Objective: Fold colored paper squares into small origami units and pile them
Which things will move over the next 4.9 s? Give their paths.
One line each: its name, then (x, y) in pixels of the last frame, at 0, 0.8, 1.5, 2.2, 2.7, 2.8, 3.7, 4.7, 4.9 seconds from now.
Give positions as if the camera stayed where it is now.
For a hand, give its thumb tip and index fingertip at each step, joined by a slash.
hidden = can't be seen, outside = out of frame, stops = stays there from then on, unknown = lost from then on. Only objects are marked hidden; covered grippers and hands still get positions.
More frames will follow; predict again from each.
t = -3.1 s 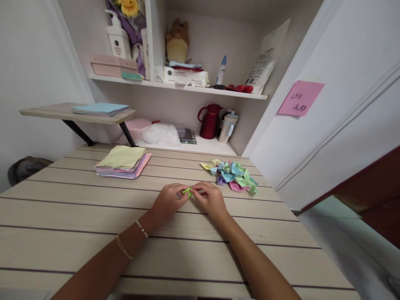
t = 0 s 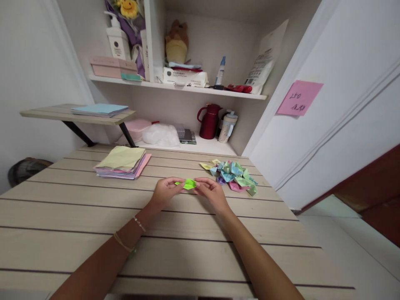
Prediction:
lime green origami boat: (189, 184) (212, 172) (209, 178) stops
pale yellow paper square: (122, 157) (122, 157) (122, 157) (122, 158) (159, 167) (176, 177) (188, 184) stops
left hand: (185, 186)/(184, 182) (166, 172)/(166, 168) (137, 167)/(136, 167) (136, 165)/(130, 165) (170, 180)/(173, 176) (182, 193)/(187, 190) (168, 203)/(172, 180) (173, 186)/(168, 184) (175, 188)/(168, 176)
right hand: (197, 187)/(195, 181) (217, 178)/(214, 177) (216, 179)/(216, 178) (209, 181)/(207, 179) (195, 195)/(197, 172) (192, 197)/(191, 177) (203, 190)/(203, 187) (204, 187)/(208, 185) (203, 187)/(204, 181)

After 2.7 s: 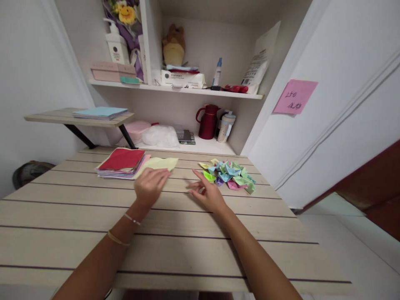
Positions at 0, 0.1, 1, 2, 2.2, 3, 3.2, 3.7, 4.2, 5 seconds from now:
pale yellow paper square: (157, 166) (173, 175) (186, 182) (184, 179) (187, 181) (183, 195) (189, 195) (186, 188) (186, 187) (178, 184)
left hand: (168, 179)/(171, 175) (180, 191)/(185, 188) (167, 201)/(170, 179) (172, 185)/(167, 183) (173, 187)/(167, 175) (178, 189)/(180, 187) (180, 192)/(180, 194) (178, 194)/(177, 192) (182, 197)/(179, 199) (175, 188)/(174, 186)
right hand: (193, 193)/(195, 171) (190, 196)/(189, 176) (201, 189)/(201, 186) (201, 186)/(205, 184) (201, 186)/(202, 180) (194, 192)/(190, 190) (193, 193)/(193, 193) (192, 197)/(190, 192) (194, 192)/(196, 187) (187, 204)/(186, 194)

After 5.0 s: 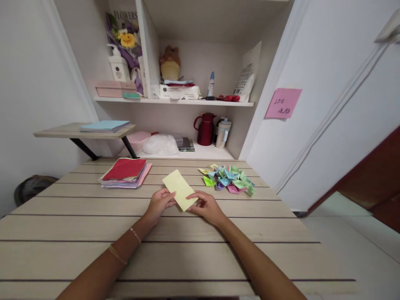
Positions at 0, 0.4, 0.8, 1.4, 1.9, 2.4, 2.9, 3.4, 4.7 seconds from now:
pale yellow paper square: (180, 189) (180, 190) (183, 192) (179, 190) (180, 186) (179, 198) (183, 192) (186, 190) (188, 196)
left hand: (177, 194)/(176, 193) (182, 200)/(180, 196) (187, 206)/(187, 201) (184, 200)/(182, 198) (180, 197)/(181, 197) (176, 194)/(177, 190) (176, 193)/(177, 190) (183, 201)/(181, 197) (182, 200)/(182, 189)
right hand: (189, 209)/(188, 199) (193, 203)/(195, 201) (195, 196)/(199, 197) (195, 196)/(194, 199) (194, 198)/(194, 198) (191, 205)/(199, 180) (192, 205)/(187, 200) (197, 194)/(201, 188) (192, 202)/(193, 204)

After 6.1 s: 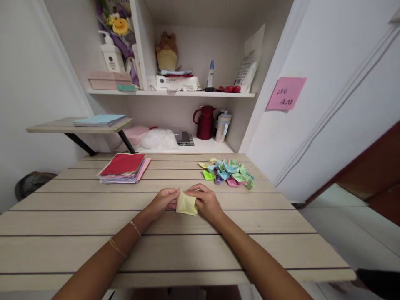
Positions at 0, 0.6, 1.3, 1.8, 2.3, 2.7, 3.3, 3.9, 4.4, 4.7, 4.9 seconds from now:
pale yellow paper square: (187, 203) (191, 207) (190, 207) (187, 210) (182, 202) (184, 194) (184, 194) (188, 198) (190, 196) (191, 199) (188, 204)
left hand: (181, 192)/(187, 196) (183, 195)/(188, 203) (184, 194)/(189, 203) (183, 193)/(187, 202) (181, 193)/(181, 194) (179, 192)/(178, 188) (182, 206)/(179, 189) (182, 199)/(182, 198) (183, 198)/(181, 198) (185, 202)/(182, 196) (185, 200)/(184, 192)
right hand: (193, 197)/(184, 192) (193, 202)/(183, 195) (194, 203)/(182, 196) (192, 206)/(180, 200) (189, 217)/(183, 201) (188, 210)/(186, 190) (189, 210)/(186, 190) (189, 204)/(187, 198) (189, 198)/(190, 198) (190, 197)/(192, 185) (188, 202)/(190, 188)

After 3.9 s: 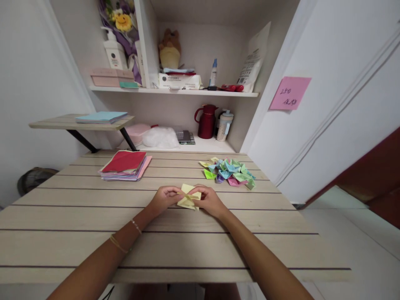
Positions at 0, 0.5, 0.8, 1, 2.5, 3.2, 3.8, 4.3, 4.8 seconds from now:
pale yellow paper square: (189, 197) (191, 194) (193, 197) (190, 202) (190, 193) (186, 184) (186, 187) (188, 197) (186, 188)
right hand: (190, 202)/(188, 196) (190, 196)/(191, 197) (191, 196)/(194, 183) (189, 200)/(191, 186) (191, 196)/(195, 183) (193, 189)/(193, 194) (192, 194)/(191, 194) (192, 193)/(192, 182) (193, 192)/(188, 186)

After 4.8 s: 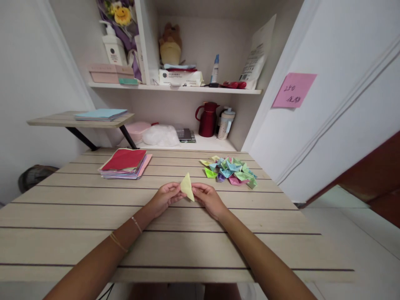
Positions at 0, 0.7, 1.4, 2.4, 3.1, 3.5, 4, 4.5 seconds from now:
pale yellow paper square: (187, 187) (190, 193) (184, 202) (187, 190) (185, 189) (185, 197) (187, 200) (187, 187)
left hand: (182, 189)/(183, 189) (184, 191)/(185, 192) (182, 193)/(182, 189) (183, 193)/(181, 192) (184, 198)/(182, 185) (184, 193)/(183, 188) (184, 195)/(185, 192) (181, 190)/(182, 185)
right hand: (194, 191)/(189, 185) (193, 196)/(188, 190) (189, 208)/(182, 199) (192, 194)/(188, 188) (189, 200)/(188, 191) (189, 196)/(187, 197) (191, 195)/(190, 190) (190, 195)/(190, 190)

